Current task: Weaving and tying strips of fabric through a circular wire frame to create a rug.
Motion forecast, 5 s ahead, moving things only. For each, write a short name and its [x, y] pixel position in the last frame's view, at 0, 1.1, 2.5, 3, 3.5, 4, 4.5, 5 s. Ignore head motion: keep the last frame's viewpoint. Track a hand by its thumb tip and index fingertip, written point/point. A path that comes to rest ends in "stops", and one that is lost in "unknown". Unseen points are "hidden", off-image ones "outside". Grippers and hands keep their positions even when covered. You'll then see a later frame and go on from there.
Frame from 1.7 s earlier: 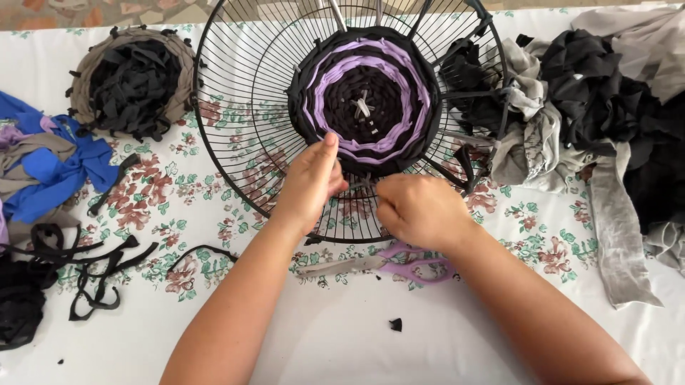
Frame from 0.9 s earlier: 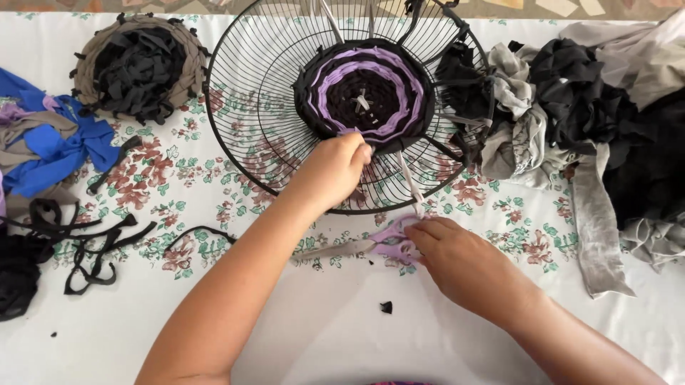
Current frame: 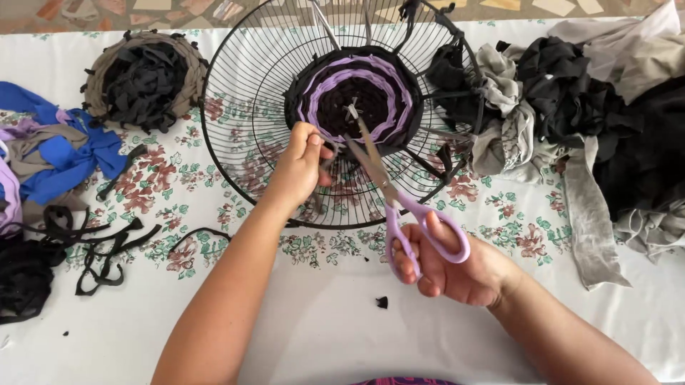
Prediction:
black wire frame with woven rug: [352, 109] [334, 102] [329, 103] [338, 107] [342, 112] [349, 111] [348, 103] [343, 105]
purple-handled scissors: [390, 195] [363, 181] [355, 184] [379, 235] [359, 235] stops
dark gray fabric strip: [330, 153] [329, 156] [309, 145] [229, 128] [131, 114] [81, 229] stops
white fabric strip: [366, 175] [366, 175] [366, 175] [366, 175] [366, 175] [360, 193] [341, 192] [329, 194]
left hand: [318, 137]/[320, 140] [328, 154]/[332, 159] [326, 155]/[317, 143] [251, 131]/[237, 120] [149, 120]/[127, 107] [327, 159]/[330, 161] [356, 208]/[354, 204] [355, 194]/[344, 195]
right hand: [434, 213]/[397, 250] [390, 197]/[369, 215] [381, 202]/[377, 224] [414, 253]/[414, 223] [389, 223]/[379, 206] [388, 179]/[369, 166] [380, 201]/[365, 194] [354, 213]/[350, 202]

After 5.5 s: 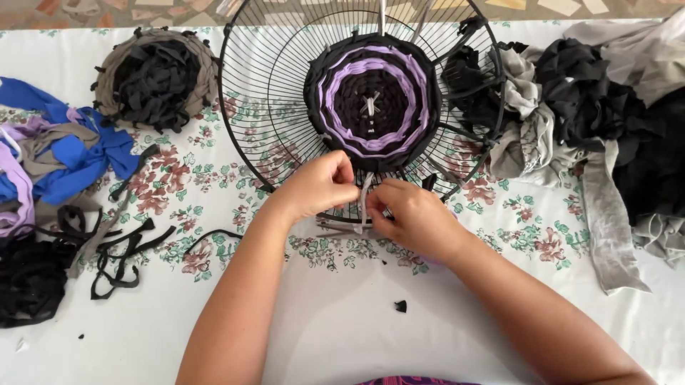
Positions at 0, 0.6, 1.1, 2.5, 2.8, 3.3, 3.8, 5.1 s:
black wire frame with woven rug: [370, 106] [364, 106] [363, 107] [362, 108] [364, 110] [363, 110] [360, 105] [345, 99]
white fabric strip: [364, 199] [366, 200] [367, 202] [366, 206] [364, 208] [365, 203] [370, 200] [371, 165]
left hand: [357, 194]/[349, 183] [359, 221]/[357, 218] [357, 222]/[355, 215] [363, 209]/[359, 214] [360, 211]/[359, 212] [362, 206]/[352, 204] [371, 201]/[366, 203] [361, 179]/[394, 145]
right hand: [376, 217]/[378, 210] [380, 209]/[379, 202] [384, 217]/[382, 208] [377, 220]/[373, 211] [370, 223]/[364, 210] [375, 206]/[376, 203] [401, 176]/[389, 175] [438, 250]/[414, 224]

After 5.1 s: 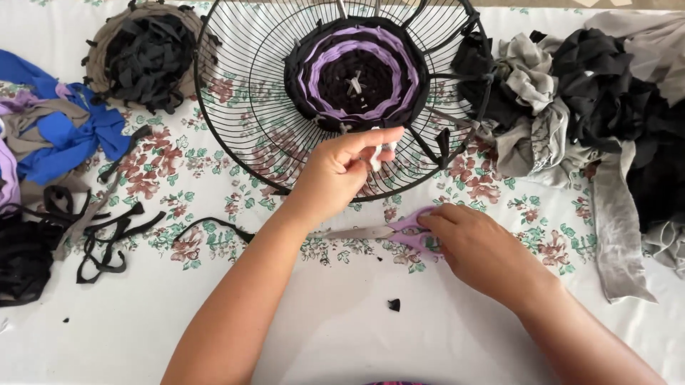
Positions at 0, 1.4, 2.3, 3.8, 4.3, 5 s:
purple-handled scissors: [389, 231] [407, 214] [413, 224] [413, 214] [411, 205] [424, 216]
white fabric strip: [378, 155] [358, 135] [341, 123] [351, 126] [374, 149] [350, 144]
left hand: [367, 169]/[403, 135] [338, 131]/[375, 101] [237, 104]/[331, 73] [282, 107]/[342, 81] [332, 119]/[388, 104] [334, 131]/[349, 120]
right hand: [444, 247]/[420, 219] [427, 254]/[406, 244] [436, 267]/[424, 261] [445, 255]/[420, 250] [437, 248]/[414, 239] [431, 255]/[443, 233]

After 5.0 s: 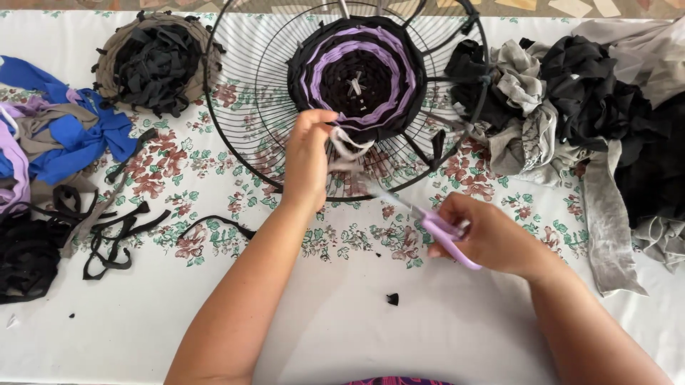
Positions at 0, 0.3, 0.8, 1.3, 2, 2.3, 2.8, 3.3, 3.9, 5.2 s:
black wire frame with woven rug: [354, 87] [373, 94] [374, 91] [365, 93] [363, 92] [360, 91] [368, 89] [370, 93] [371, 93] [358, 81]
purple-handled scissors: [418, 214] [408, 232] stops
white fabric strip: [347, 144] hidden hidden hidden [372, 160] [365, 141] [375, 139] [378, 145] [399, 131] [378, 163]
left hand: [331, 132]/[346, 122] [364, 142]/[350, 150] [361, 172]/[358, 167] [368, 177]/[358, 165] [368, 162]/[362, 169] [360, 150]/[359, 162] [368, 154]/[366, 158] [372, 158]/[370, 155] [378, 166]/[371, 163] [380, 160]/[387, 170]
right hand: [425, 250]/[437, 229] [451, 247]/[436, 200] [398, 177]/[405, 172] [374, 171]/[370, 150] [376, 156]/[369, 143] [373, 149]/[368, 145] [379, 147]/[379, 145] [379, 149]/[379, 154] [423, 119]/[425, 115] [377, 169]/[374, 176]

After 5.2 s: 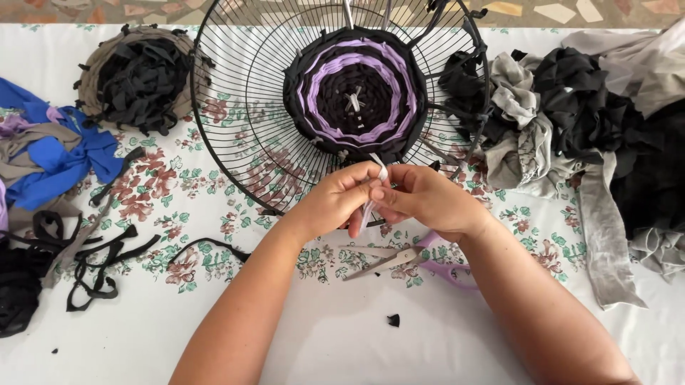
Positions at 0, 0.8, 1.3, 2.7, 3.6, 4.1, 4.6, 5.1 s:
black wire frame with woven rug: [353, 102] [352, 102] [360, 100] [366, 107] stops
white fabric strip: [376, 185] [361, 153] [377, 154] [397, 145] [366, 174] [374, 201] [378, 203] [378, 184]
left hand: [378, 182]/[385, 192] [350, 155]/[358, 167] [364, 182]/[385, 151] [348, 171]/[345, 177] [367, 175]/[367, 192] [374, 223]/[376, 214] [381, 223]/[381, 212] [374, 179]/[374, 201]
right hand: [375, 191]/[372, 198] [368, 180]/[384, 172] [381, 184]/[379, 176] [476, 109]/[463, 113] [389, 181]/[387, 173] [394, 175]/[381, 168] [384, 183]/[378, 178] [390, 182]/[382, 163]

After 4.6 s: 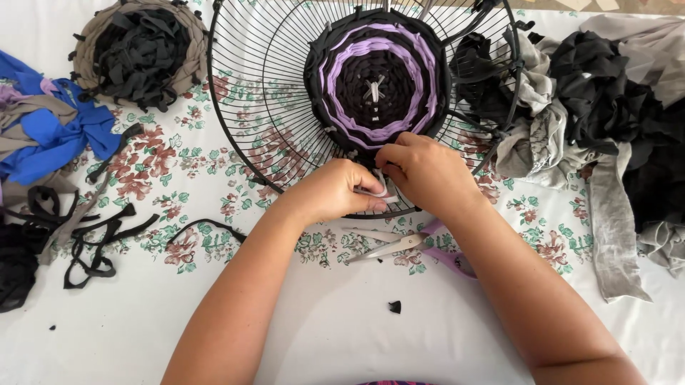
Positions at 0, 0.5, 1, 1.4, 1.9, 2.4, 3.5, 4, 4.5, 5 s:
white fabric strip: [383, 190] [384, 171] [374, 164] [381, 166] [400, 129] [374, 157] [377, 170] [383, 166] [382, 159] [365, 156]
left hand: [386, 211]/[386, 199] [380, 165]/[379, 188] [365, 150]/[365, 176] [380, 168]/[384, 176] [361, 152]/[363, 150] [320, 115]/[319, 131] [363, 166]/[362, 162] [365, 172]/[367, 170] [362, 159]/[361, 154] [361, 149]/[357, 149]
right hand: [390, 170]/[384, 165] [396, 169]/[389, 149] [385, 171]/[377, 166] [391, 151]/[390, 138] [469, 110]/[449, 133] [419, 153]/[418, 163] [388, 171]/[376, 159] [394, 168]/[378, 160] [384, 160]/[380, 154] [378, 155]/[379, 149]

